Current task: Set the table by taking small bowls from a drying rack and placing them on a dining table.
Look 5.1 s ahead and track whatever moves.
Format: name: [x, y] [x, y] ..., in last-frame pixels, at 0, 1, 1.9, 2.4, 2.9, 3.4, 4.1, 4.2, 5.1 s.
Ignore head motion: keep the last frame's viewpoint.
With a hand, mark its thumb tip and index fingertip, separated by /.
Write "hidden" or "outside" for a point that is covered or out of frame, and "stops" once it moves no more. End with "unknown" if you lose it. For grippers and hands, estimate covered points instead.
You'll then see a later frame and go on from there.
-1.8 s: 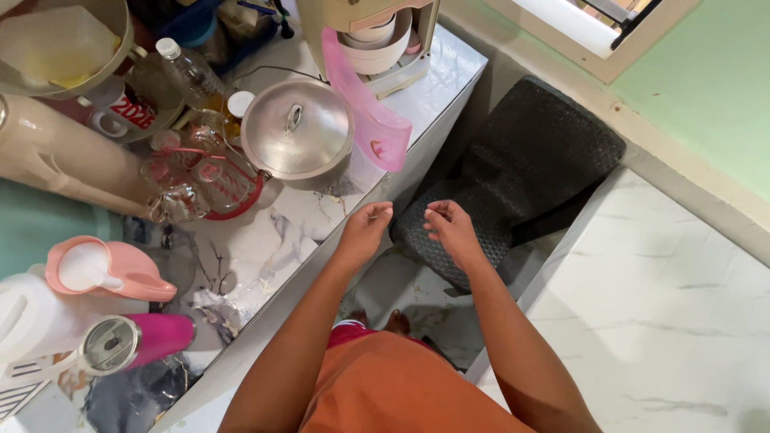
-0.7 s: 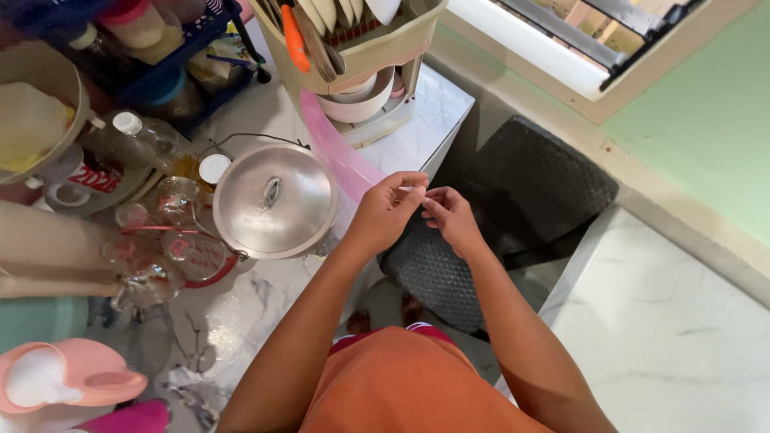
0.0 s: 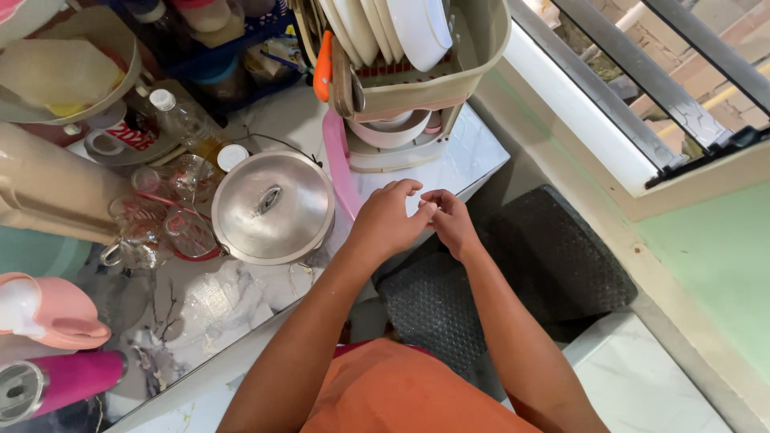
small cream bowl: [387, 121] hidden hidden hidden hidden [415, 135] [435, 157] [440, 161] [430, 185]
left hand: [430, 206]/[417, 187] [424, 152]/[384, 135] [401, 109]/[385, 104] [390, 83]/[366, 75] [393, 90]/[370, 76] [397, 125]/[382, 106] [431, 187]/[408, 135] [439, 194]/[421, 135] [400, 230]/[378, 171]
right hand: [424, 204]/[422, 198] [426, 143]/[426, 142] [403, 110]/[408, 100] [401, 114]/[406, 101] [410, 102]/[414, 89] [408, 128]/[421, 102] [426, 181]/[445, 169] [431, 186]/[450, 172] [388, 218]/[423, 180]

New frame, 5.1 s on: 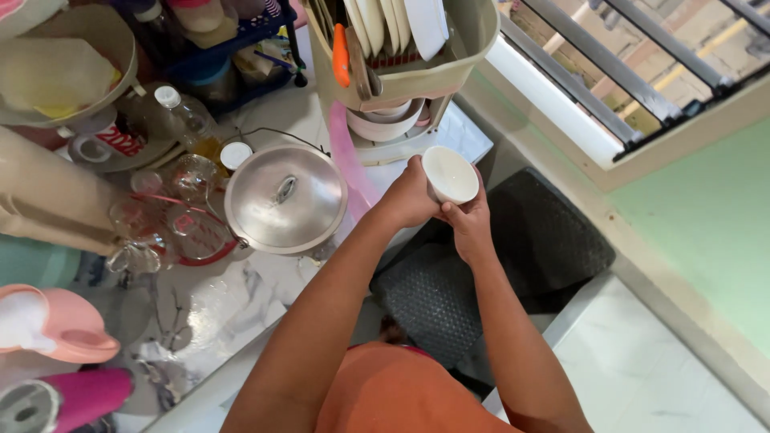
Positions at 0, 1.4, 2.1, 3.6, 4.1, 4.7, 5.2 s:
small cream bowl: [450, 176] [334, 390] outside outside outside outside outside
left hand: [451, 213]/[421, 160] [331, 424]/[325, 365] outside outside outside outside outside
right hand: [444, 201]/[464, 165] [314, 426]/[345, 383] outside outside outside outside outside

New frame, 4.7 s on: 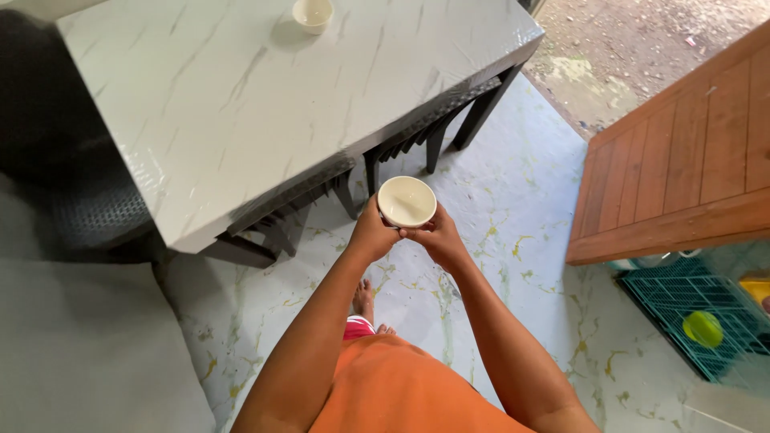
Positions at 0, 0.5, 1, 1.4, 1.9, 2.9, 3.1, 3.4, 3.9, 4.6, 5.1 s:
small cream bowl: [407, 202] [413, 161] [427, 130] [449, 100] [456, 83] [433, 43] [432, 37] [425, 32] [384, 39] [321, 56] [296, 54]
left hand: [410, 228]/[394, 194] [411, 180]/[399, 148] [428, 143]/[414, 113] [458, 109]/[438, 85] [466, 90]/[447, 67] [428, 43]/[420, 25] [438, 36]/[420, 18] [447, 24]/[414, 11] [395, 37]/[371, 20] [326, 54]/[305, 43] [298, 50]/[274, 43]
right hand: [402, 232]/[411, 198] [406, 180]/[419, 148] [427, 142]/[436, 115] [460, 104]/[463, 80] [475, 80]/[472, 56] [444, 26]/[445, 12] [445, 20]/[445, 8] [443, 14]/[445, 6] [409, 21]/[396, 10] [336, 34]/[331, 24] [306, 31]/[299, 21]

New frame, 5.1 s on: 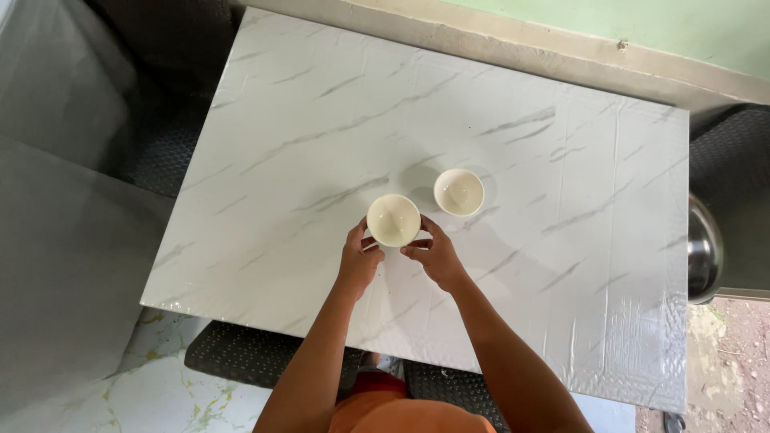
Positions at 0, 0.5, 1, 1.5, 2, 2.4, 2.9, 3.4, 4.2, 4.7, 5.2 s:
small cream bowl: [393, 221] [382, 173] [376, 150] stops
left hand: [380, 254]/[369, 216] [369, 197]/[357, 165] [368, 175]/[357, 142] [370, 191]/[355, 167] [403, 261]/[401, 235] [444, 307]/[445, 285] [500, 370]/[498, 345] [519, 425]/[517, 396] outside/[368, 411] outside outside
right hand: [403, 249]/[414, 216] [392, 195]/[404, 171] [388, 176]/[400, 149] [391, 191]/[405, 166] [422, 260]/[425, 243] [458, 310]/[461, 292] [515, 383]/[513, 363] outside/[531, 410] outside/[405, 408] outside/[266, 421] [174, 421]/[182, 415]

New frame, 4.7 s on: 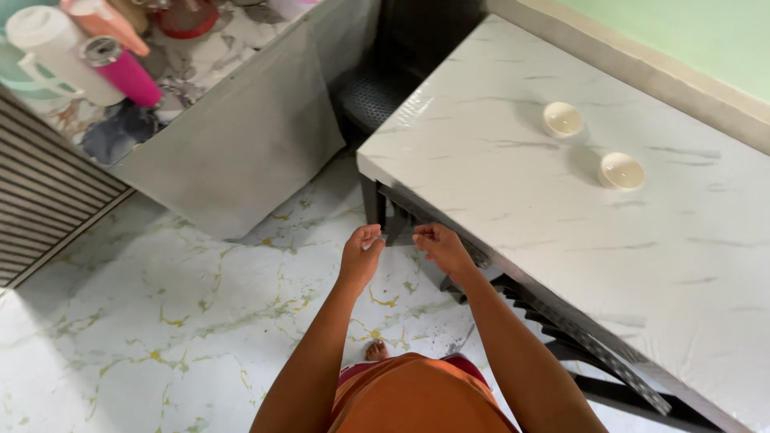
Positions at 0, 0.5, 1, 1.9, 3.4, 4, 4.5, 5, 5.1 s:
left hand: [382, 241]/[379, 228] [321, 210]/[319, 201] [322, 169]/[319, 167] [256, 106]/[257, 105] [259, 14]/[261, 16] outside outside outside outside
right hand: [416, 238]/[417, 232] [362, 194]/[361, 199] [347, 150]/[350, 153] [281, 91]/[286, 97] [285, 8]/[289, 15] outside outside outside outside

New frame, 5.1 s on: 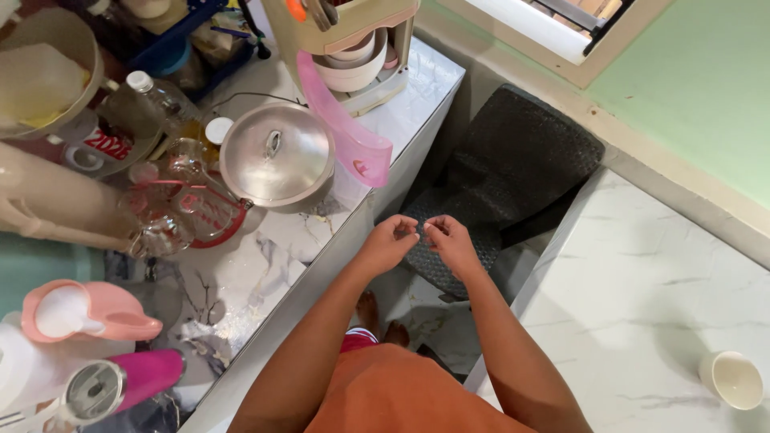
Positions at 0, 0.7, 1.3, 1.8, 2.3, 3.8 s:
left hand: [417, 237]/[415, 226] [446, 194]/[440, 176] [475, 144]/[438, 123] [462, 76]/[416, 68] [427, 56]/[391, 67] [399, 51]/[383, 42]
right hand: [428, 225]/[426, 226] [447, 168]/[444, 168] [454, 118]/[452, 121] [449, 94]/[444, 96] [442, 74]/[440, 78] [388, 29]/[393, 5]

